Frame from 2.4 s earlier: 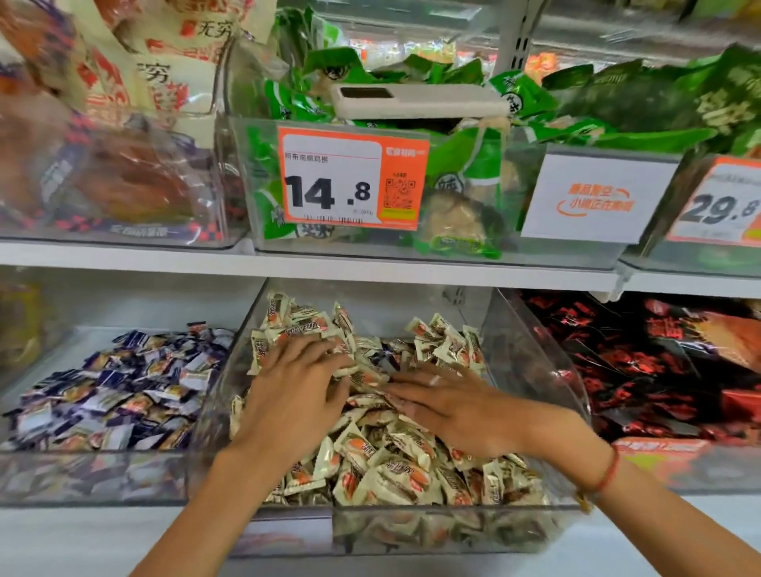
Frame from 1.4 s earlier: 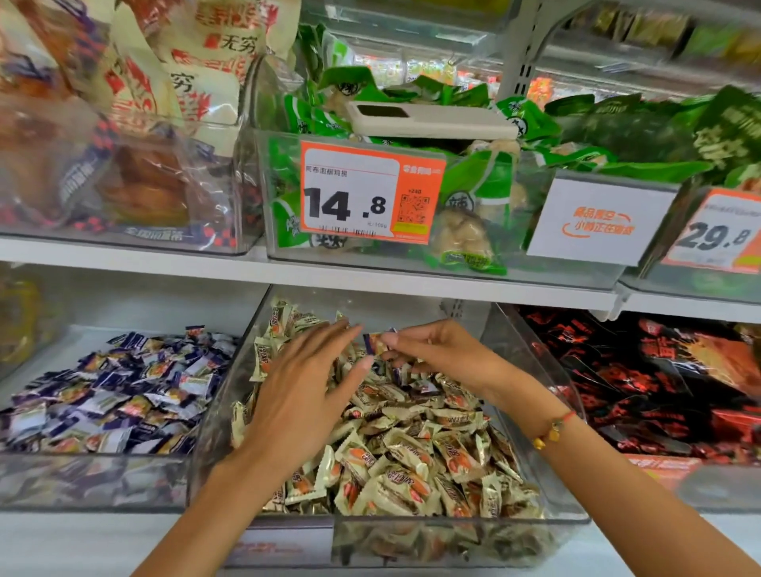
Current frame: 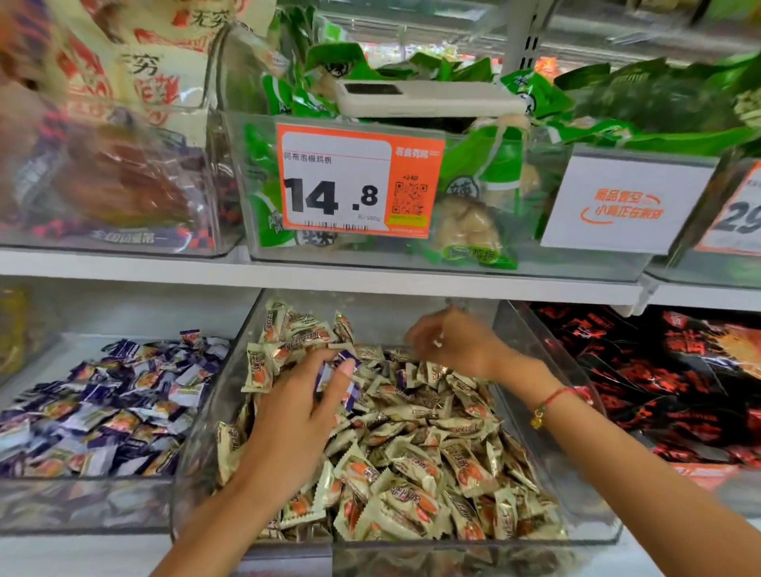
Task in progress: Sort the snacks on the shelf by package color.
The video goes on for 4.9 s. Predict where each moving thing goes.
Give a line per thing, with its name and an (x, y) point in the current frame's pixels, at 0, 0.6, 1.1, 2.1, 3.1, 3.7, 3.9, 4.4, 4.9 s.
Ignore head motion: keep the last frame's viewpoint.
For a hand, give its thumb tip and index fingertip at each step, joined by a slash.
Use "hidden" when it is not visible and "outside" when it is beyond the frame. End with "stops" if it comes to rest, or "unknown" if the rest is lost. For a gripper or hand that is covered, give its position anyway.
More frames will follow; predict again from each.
purple snack packet: (337, 371) (334, 378) (332, 394) hidden hidden hidden hidden hidden hidden
purple snack packet: hidden (425, 358) (353, 378) hidden hidden hidden hidden hidden hidden
beige snack packet: hidden hidden hidden hidden hidden (376, 386) (396, 378) (425, 367) hidden
purple snack packet: hidden hidden hidden hidden hidden hidden hidden (391, 371) (338, 352)
left hand: (350, 365)/(351, 353) (355, 365)/(353, 357) (374, 398)/(362, 358) (346, 367)/(350, 322) (350, 395)/(355, 377) (352, 385)/(352, 361) (342, 370)/(354, 326) (407, 388)/(407, 371) (348, 364)/(340, 338)
right hand: (411, 352)/(403, 343) (422, 335)/(429, 350) (352, 359)/(360, 368) (383, 437)/(371, 439) (416, 373)/(414, 388) (380, 400)/(392, 392) (384, 400)/(381, 375) (401, 395)/(394, 368) (410, 381)/(385, 350)

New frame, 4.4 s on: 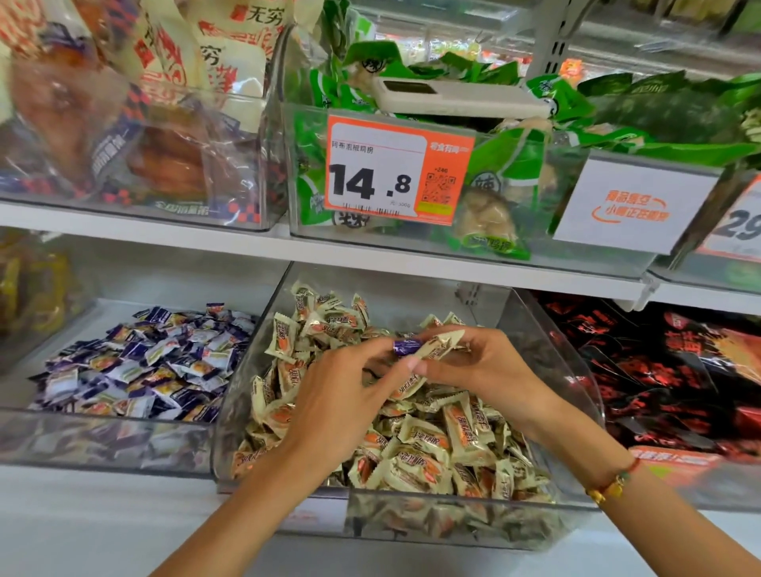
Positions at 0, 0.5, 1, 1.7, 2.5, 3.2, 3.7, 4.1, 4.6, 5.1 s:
purple snack packet: (407, 347) (359, 327) (349, 323) (344, 331) (314, 327) hidden hidden hidden hidden hidden
purple snack packet: hidden hidden (389, 336) (354, 335) (339, 332) hidden hidden hidden hidden hidden
left hand: (421, 361)/(421, 349) (368, 338)/(360, 316) (354, 331)/(358, 330) (363, 336)/(352, 305) (339, 340)/(344, 304) (349, 330)/(367, 307) (371, 349)/(372, 333) (368, 327)/(383, 308) (394, 365)/(399, 358) (393, 367)/(403, 366)
right hand: (415, 369)/(410, 345) (420, 362)/(399, 333) (393, 338)/(384, 320) (359, 345)/(365, 340) (390, 365)/(375, 358) (404, 388)/(396, 374) (423, 330)/(451, 321) (364, 407)/(365, 356) (421, 358)/(427, 368) (436, 352)/(420, 359)

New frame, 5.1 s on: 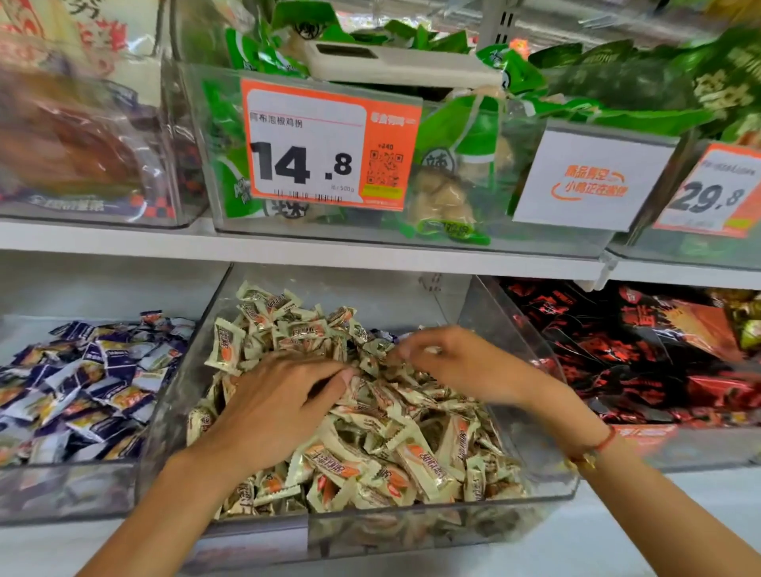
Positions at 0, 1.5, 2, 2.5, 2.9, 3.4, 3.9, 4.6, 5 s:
purple snack packet: (383, 338) (503, 347) (499, 352) (533, 358) (567, 358) hidden hidden hidden hidden
purple snack packet: hidden hidden (392, 345) (477, 332) (540, 341) (547, 347) (544, 350) (535, 348) (531, 333)
beige snack packet: hidden hidden hidden hidden hidden (421, 341) (394, 334) hidden hidden
left hand: (352, 370)/(365, 366) (405, 329)/(408, 316) (393, 349)/(406, 341) (480, 350)/(480, 325) (480, 365)/(493, 340) (435, 350)/(427, 346) (408, 343)/(413, 335) (404, 339)/(403, 333) (449, 326)/(457, 314)
right hand: (398, 348)/(382, 356) (500, 350)/(487, 321) (498, 357)/(483, 330) (500, 345)/(500, 324) (534, 328)/(526, 341) (536, 342)/(513, 341) (534, 344)/(511, 348) (526, 344)/(503, 348) (495, 312)/(494, 329)

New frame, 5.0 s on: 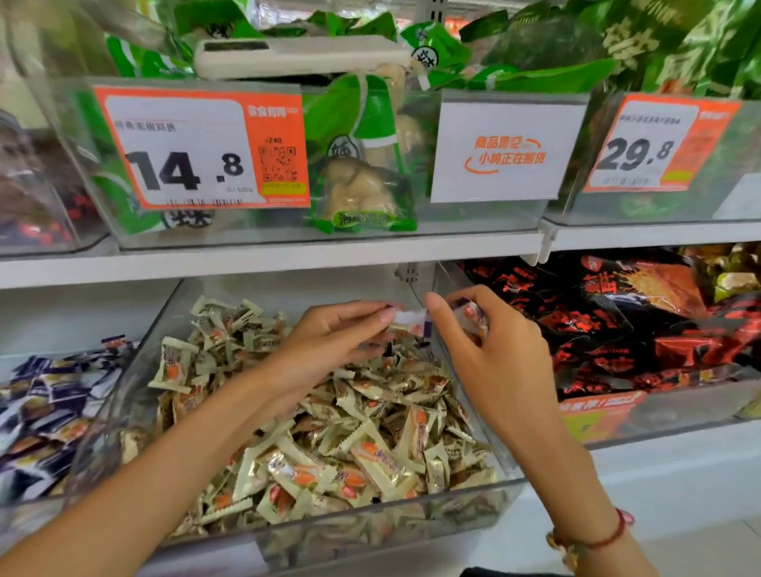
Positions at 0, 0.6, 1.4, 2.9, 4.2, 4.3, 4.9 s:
purple snack packet: (411, 322) (451, 333) (475, 320) hidden hidden hidden hidden
purple snack packet: hidden hidden (418, 324) (464, 350) (491, 342) stops
purple snack packet: hidden hidden hidden (412, 335) (477, 314) stops
left hand: (393, 319)/(405, 305) (383, 330)/(380, 327) (406, 345)/(415, 330) (404, 361)/(406, 347) (342, 363)/(367, 370) (354, 335)/(374, 339) (378, 366)/(384, 346)
right hand: (430, 299)/(440, 317) (429, 334)/(456, 335) (426, 312)/(455, 335) (409, 362)/(423, 303) (450, 312)/(456, 335) stops

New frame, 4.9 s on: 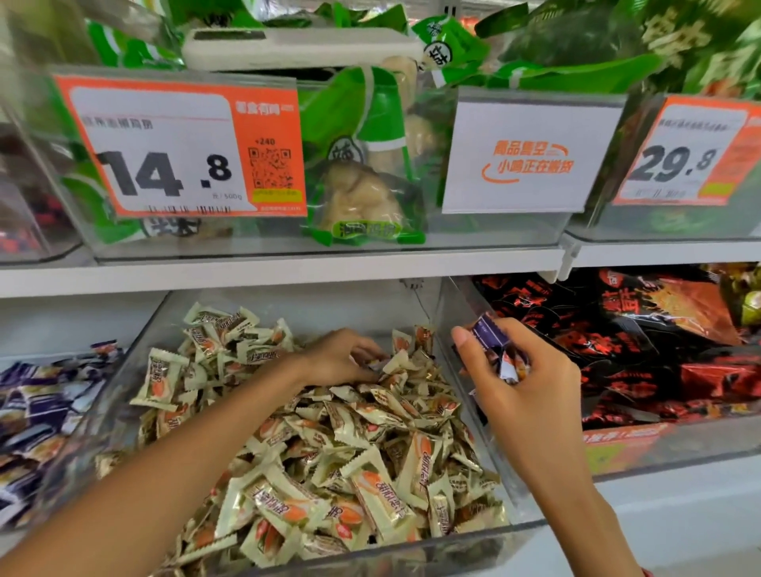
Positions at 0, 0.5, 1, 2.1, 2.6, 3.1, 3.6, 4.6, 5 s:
purple snack packet: (508, 368) (427, 400) hidden hidden hidden hidden hidden hidden hidden
purple snack packet: (490, 334) (400, 366) hidden hidden hidden hidden hidden hidden hidden
purple snack packet: hidden hidden hidden hidden hidden hidden (344, 371) (238, 365) (247, 377)
purple snack packet: hidden hidden hidden hidden hidden (427, 371) (382, 373) (270, 380) hidden
left hand: (379, 380)/(386, 357) (180, 445)/(212, 402) outside (255, 369)/(275, 343) (299, 405)/(319, 379) (372, 380)/(390, 368) (352, 379)/(352, 354) (257, 360)/(274, 348) (258, 380)/(271, 361)
right hand: (461, 331)/(467, 360) (360, 378)/(370, 382) outside/(8, 359) (288, 381)/(289, 373) (396, 419)/(367, 395) (415, 500)/(397, 455) (439, 365)/(398, 357) (264, 412)/(266, 323) (354, 345)/(340, 341)

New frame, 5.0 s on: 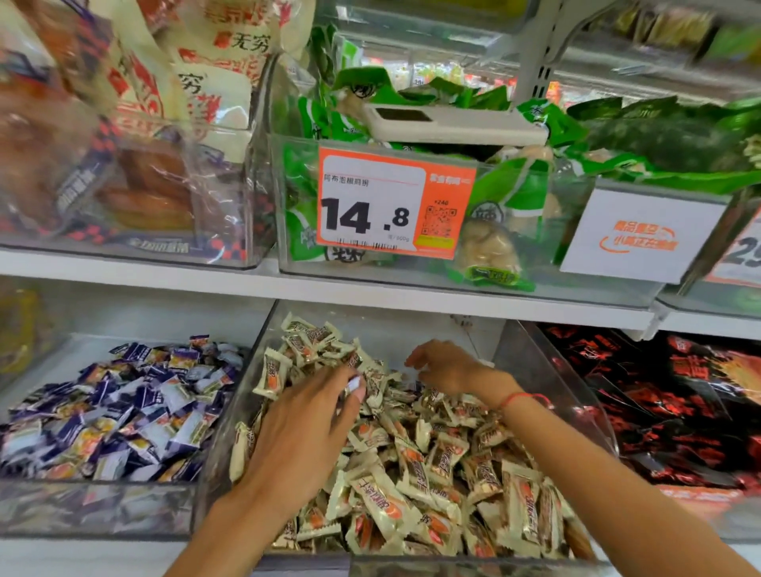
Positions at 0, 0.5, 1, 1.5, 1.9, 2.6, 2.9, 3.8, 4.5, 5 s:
purple snack packet: (353, 384) (346, 374) (226, 375) hidden hidden hidden hidden hidden hidden hidden
purple snack packet: hidden (410, 364) (272, 379) hidden hidden hidden hidden hidden hidden hidden
purple snack packet: hidden hidden hidden hidden hidden hidden hidden hidden (386, 388) (384, 342)
left hand: (366, 388)/(371, 373) (360, 376)/(359, 370) (259, 369)/(265, 352) (196, 385)/(199, 342) (217, 383)/(225, 350) (476, 443)/(496, 413) (429, 418)/(424, 396) (364, 390)/(372, 384) (359, 394)/(365, 391) (393, 347)/(396, 336)
right hand: (420, 371)/(405, 365) (421, 366)/(419, 351) (310, 383)/(286, 372) (363, 485)/(340, 426) (346, 469)/(335, 411) (575, 446)/(558, 419) (579, 441)/(561, 426) (381, 385)/(374, 372) (392, 370)/(391, 366) (392, 365)/(384, 345)

